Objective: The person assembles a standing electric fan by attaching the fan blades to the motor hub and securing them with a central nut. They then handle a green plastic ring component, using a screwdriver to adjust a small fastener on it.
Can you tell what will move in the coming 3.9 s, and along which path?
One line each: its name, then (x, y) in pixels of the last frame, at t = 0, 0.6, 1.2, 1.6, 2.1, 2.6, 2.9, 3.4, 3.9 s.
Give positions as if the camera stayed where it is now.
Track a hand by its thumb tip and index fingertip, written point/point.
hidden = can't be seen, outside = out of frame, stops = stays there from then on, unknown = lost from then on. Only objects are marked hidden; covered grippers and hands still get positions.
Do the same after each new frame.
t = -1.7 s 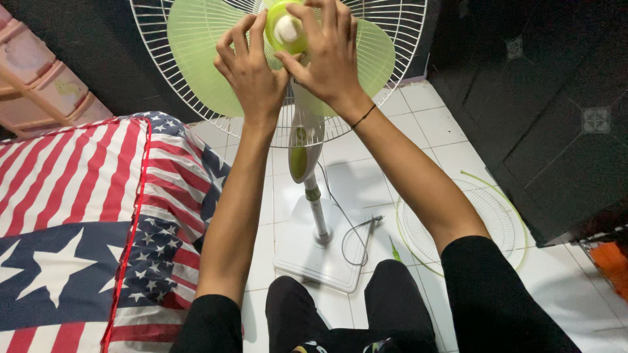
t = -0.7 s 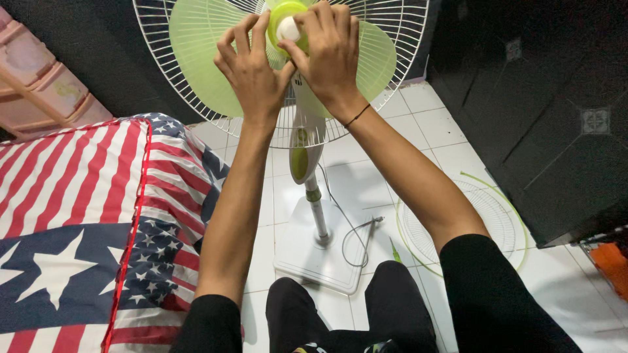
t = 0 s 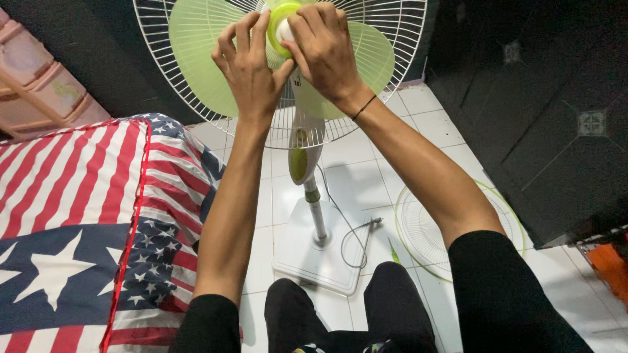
white and green blade nut: (287, 29) (287, 30) (284, 43) hidden hidden hidden hidden hidden hidden
left hand: (295, 55)/(265, 12) (298, 56)/(265, 12) (307, 157)/(301, 158) (326, 223)/(325, 226) (361, 211)/(352, 215) (384, 236)/(377, 236) (366, 278)/(357, 281) (358, 318)/(352, 314) (385, 318)/(381, 313)
right hand: (288, 43)/(291, 21) (291, 45)/(294, 24) (369, 127)/(377, 115) (432, 205)/(430, 217) (439, 212)/(444, 218) (437, 252)/(444, 252) (438, 284)/(451, 285) (452, 307)/(458, 305) (447, 305)/(452, 295)

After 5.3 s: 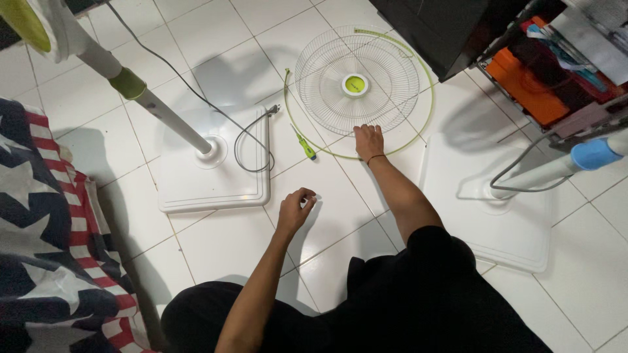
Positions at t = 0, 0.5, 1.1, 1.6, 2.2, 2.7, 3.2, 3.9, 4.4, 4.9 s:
white wire fan grille: (355, 83) (359, 111) (358, 155) (352, 187) (351, 193) (361, 161) (359, 156) (368, 171) stops
green plastic ring: (359, 94) (359, 94) (359, 94) (359, 94) (359, 94) (359, 94) (359, 94) (364, 151) (359, 153) (367, 149)
green-handled screwdriver: (304, 144) (304, 144) (304, 144) (304, 144) (304, 144) (289, 195) (285, 221) (288, 236) (289, 257) (289, 257)
left hand: (316, 197)/(313, 194) (313, 204)/(311, 201) (303, 220)/(301, 219) (299, 222)/(295, 228) (304, 223)/(300, 222) (308, 218)/(306, 197) (291, 237)/(288, 238) (296, 244)/(289, 239) (308, 209)/(314, 211) (320, 198)/(314, 188)
right hand: (360, 133)/(353, 126) (354, 168)/(348, 167) (352, 214)/(344, 211) (342, 252)/(334, 248) (345, 250)/(337, 246) (357, 214)/(348, 209) (362, 208)/(349, 202) (363, 229)/(361, 227) (371, 233)/(361, 222) (390, 225)/(395, 214)

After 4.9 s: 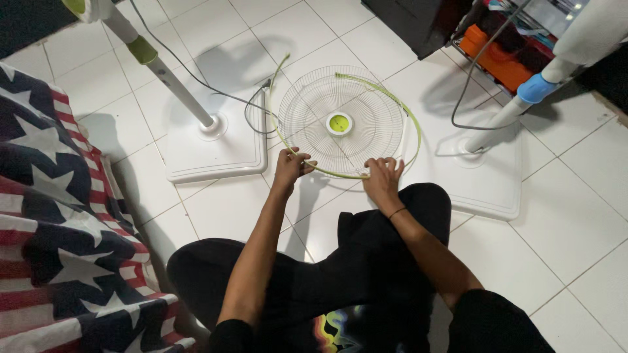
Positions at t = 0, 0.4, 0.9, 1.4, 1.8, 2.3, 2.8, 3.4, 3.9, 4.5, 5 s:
green plastic ring: (344, 122) (332, 104) (313, 102) (294, 106) (292, 141) (298, 170) (299, 175) (299, 178) (300, 176) (294, 178) (279, 166)
left hand: (302, 154)/(297, 148) (281, 146)/(274, 138) (261, 155)/(255, 146) (236, 186)/(228, 174) (240, 187)/(226, 177) (235, 161)/(228, 160) (241, 145)/(228, 129) (242, 152)/(241, 137) (249, 156)/(246, 136) (241, 158)/(241, 147) (221, 147)/(223, 139)
right hand: (363, 176)/(366, 166) (393, 156)/(396, 142) (411, 118)/(411, 121) (377, 77)/(379, 82) (328, 81)/(325, 84) (321, 129)/(321, 135) (342, 137)/(339, 144) (344, 142)/(342, 150) (346, 148)/(343, 153) (352, 117)/(353, 119) (337, 117)/(338, 117)

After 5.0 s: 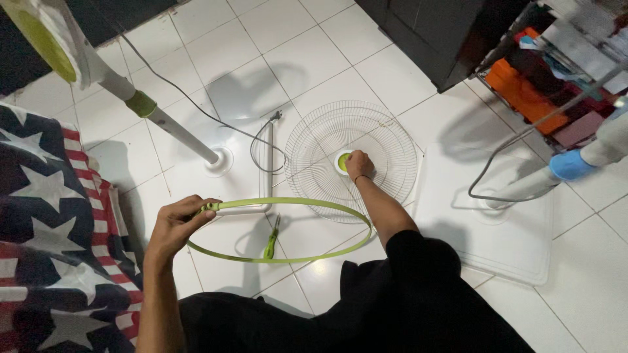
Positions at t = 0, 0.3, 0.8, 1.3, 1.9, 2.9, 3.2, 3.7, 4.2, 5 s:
green plastic ring: (280, 230) (280, 230) (279, 235) (297, 265) (300, 299) (303, 297) (304, 297) (305, 297) (303, 296) (297, 293)
small metal screw: hidden hidden hidden (326, 185) (276, 271) (274, 269) (275, 268) (273, 271) (272, 265) (267, 266)
left hand: (216, 214)/(219, 202) (219, 214)/(222, 203) (221, 218)/(224, 206) (249, 243)/(253, 227) (271, 275)/(275, 256) (275, 274)/(277, 258) (277, 277)/(279, 259) (273, 281)/(272, 262) (262, 275)/(260, 266) (261, 266)/(258, 260)
right hand: (349, 156)/(350, 156) (344, 161)/(346, 161) (343, 158)/(345, 158) (333, 191)/(332, 186) (283, 274)/(279, 268) (281, 272)/(278, 263) (280, 272)/(287, 264) (278, 274)/(283, 266) (280, 264)/(278, 260) (275, 275)/(272, 256)

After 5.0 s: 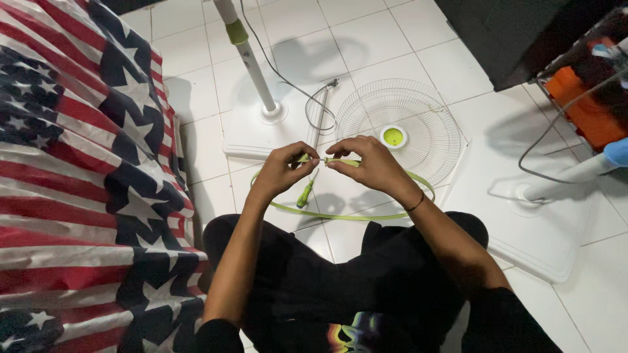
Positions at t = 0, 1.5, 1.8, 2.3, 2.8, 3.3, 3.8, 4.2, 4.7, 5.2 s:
green plastic ring: (342, 188) (341, 163) (335, 161) (331, 160) (336, 172) (339, 187) (337, 196) stops
left hand: (318, 162)/(315, 159) (314, 135)/(312, 134) (314, 127)/(311, 126) (315, 122)/(312, 121) (320, 127)/(318, 126) (329, 140)/(326, 138) (332, 152)/(326, 136) (322, 156)/(325, 136) stops
right hand: (331, 165)/(329, 154) (397, 132)/(397, 131) (391, 136)/(390, 134) (392, 136)/(394, 137) (364, 109)/(364, 111) (344, 123)/(342, 125) (340, 136)/(339, 137) (342, 138)/(342, 138) (339, 144)/(338, 144) (337, 145)/(336, 145)

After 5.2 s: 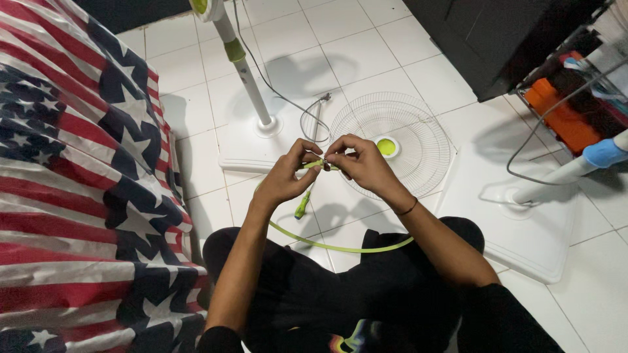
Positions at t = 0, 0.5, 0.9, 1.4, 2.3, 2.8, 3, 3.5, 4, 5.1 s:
green plastic ring: (336, 207) (335, 207) (335, 197) (345, 189) (343, 185) (339, 184) (340, 181) (338, 179) (338, 178) (348, 190)
green-handled screwdriver: (303, 203) (303, 203) (303, 203) (303, 203) (303, 203) (303, 203) (303, 203) (306, 202) (303, 202) (417, 185)
left hand: (319, 168)/(317, 152) (328, 168)/(323, 156) (330, 166)/(318, 154) (330, 162)/(332, 154) (327, 149)/(328, 139) (318, 142)/(319, 140) (315, 138)/(314, 136) (309, 137)/(308, 135) (306, 137)/(304, 135) (315, 138)/(314, 136)
right hand: (329, 158)/(329, 158) (333, 149)/(333, 150) (345, 137)/(344, 137) (356, 137)/(354, 138) (338, 144)/(338, 144) (329, 134)/(330, 127) (347, 150)/(348, 143) (306, 222)/(294, 211) (300, 220)/(298, 217) (400, 196)/(406, 198)

